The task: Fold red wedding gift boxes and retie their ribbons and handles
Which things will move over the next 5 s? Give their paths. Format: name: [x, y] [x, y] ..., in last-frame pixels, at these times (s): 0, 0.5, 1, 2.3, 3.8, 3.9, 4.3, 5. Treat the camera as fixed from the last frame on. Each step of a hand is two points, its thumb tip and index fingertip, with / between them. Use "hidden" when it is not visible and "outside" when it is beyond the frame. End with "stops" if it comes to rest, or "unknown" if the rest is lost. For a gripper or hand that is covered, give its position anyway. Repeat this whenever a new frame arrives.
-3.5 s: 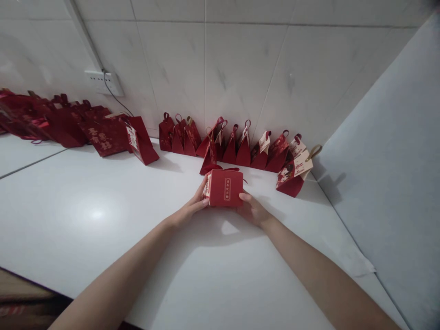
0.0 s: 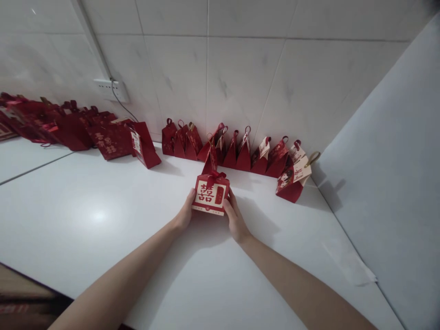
red square gift box with ribbon bow: [211, 194] [219, 191] [220, 192] [222, 191] [222, 191] [217, 193] [212, 190] [211, 190]
left hand: [196, 186]/[211, 189] [203, 191]/[209, 183] [205, 192]/[209, 184] [207, 194]/[210, 184] [207, 195]/[211, 186] [207, 195]/[212, 187] [201, 191]/[206, 180] [196, 188]/[213, 191]

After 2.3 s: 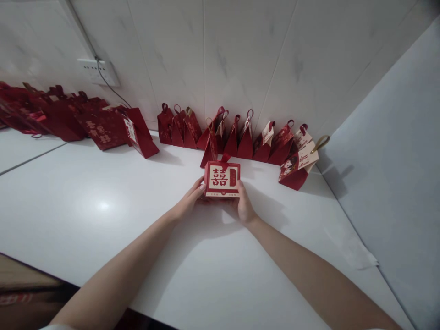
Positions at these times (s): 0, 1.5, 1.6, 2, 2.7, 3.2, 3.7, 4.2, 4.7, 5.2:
red square gift box with ribbon bow: [222, 180] [222, 180] [217, 182] [212, 178] stops
left hand: [206, 183]/[209, 173] [206, 184]/[211, 175] [207, 185]/[211, 176] [200, 180]/[205, 169] [195, 177]/[213, 180] stops

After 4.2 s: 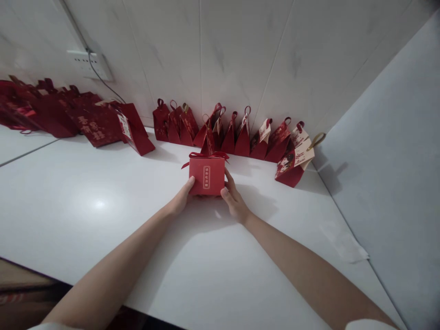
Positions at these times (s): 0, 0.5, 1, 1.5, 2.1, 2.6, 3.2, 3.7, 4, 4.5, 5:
red square gift box with ribbon bow: [207, 176] [207, 175] [207, 175] [207, 175] [207, 175] [207, 176] [218, 169] [214, 169] [213, 171] [219, 168] [221, 169]
left hand: [192, 175]/[209, 178] [192, 175]/[210, 178] [192, 175]/[209, 178] [192, 175]/[209, 178] [192, 175]/[209, 178] [191, 176]/[209, 178] [207, 191]/[201, 163] [203, 182]/[208, 172] [201, 178]/[207, 187] [202, 180]/[206, 174] [203, 182]/[205, 171]
right hand: [222, 188]/[225, 167] [222, 189]/[225, 167] [222, 189]/[225, 167] [222, 188]/[225, 167] [222, 188]/[225, 167] [222, 189]/[225, 167] [243, 180]/[218, 178] [222, 186]/[227, 168] [220, 190]/[232, 166] [230, 182]/[230, 168] [231, 180]/[229, 171]

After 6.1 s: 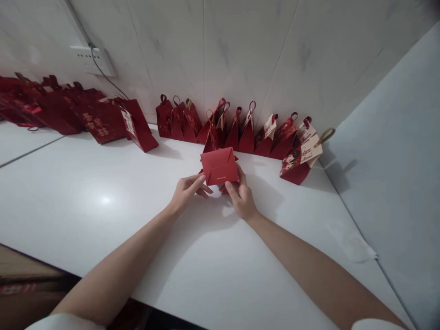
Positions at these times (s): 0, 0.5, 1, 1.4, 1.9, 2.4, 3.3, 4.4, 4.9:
red square gift box with ribbon bow: [220, 167] [218, 169] [215, 164] [219, 164] [211, 173] [208, 174] [206, 174] [210, 174] [211, 173]
left hand: [205, 176]/[212, 182] [194, 169]/[210, 176] [190, 166]/[204, 181] [205, 175]/[205, 165] [198, 170]/[207, 169] [192, 167]/[204, 169] [189, 167]/[201, 168] [192, 170]/[200, 168] [192, 168]/[202, 171]
right hand: [227, 183]/[237, 163] [225, 185]/[236, 162] [225, 189]/[226, 169] [227, 186]/[230, 166] [223, 192]/[224, 184] [219, 195]/[228, 173] [219, 192]/[225, 170] [223, 188]/[225, 172] [226, 188]/[229, 169]

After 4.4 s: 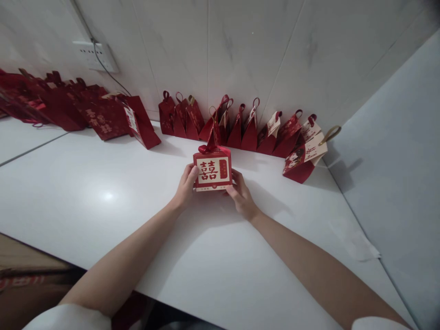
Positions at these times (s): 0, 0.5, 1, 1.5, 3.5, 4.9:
red square gift box with ribbon bow: [212, 171] [213, 170] [217, 165] [215, 167] [202, 178] [226, 186]
left hand: [195, 167]/[203, 164] [195, 165]/[205, 168] [202, 168]/[208, 167] [205, 170]/[207, 163] [184, 168]/[194, 168] [209, 175]/[220, 181]
right hand: [226, 185]/[227, 169] [229, 185]/[232, 166] [222, 186]/[237, 162] [222, 189]/[235, 164] [226, 195]/[226, 171] [239, 174]/[237, 166]

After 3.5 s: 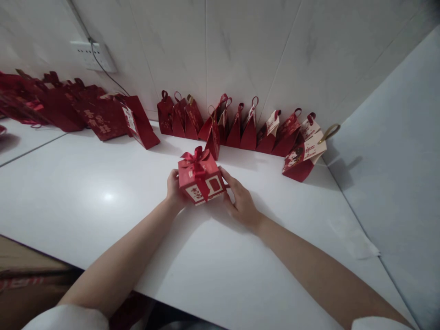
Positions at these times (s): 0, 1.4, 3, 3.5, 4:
red square gift box with ribbon bow: [201, 178] [226, 185] [203, 184] [205, 183] [212, 178]
left hand: [183, 168]/[193, 168] [208, 174]/[219, 180] unknown
right hand: [225, 195]/[225, 171] [238, 173]/[237, 165] [227, 193]/[220, 166] [227, 188]/[219, 168] [234, 182]/[216, 180]

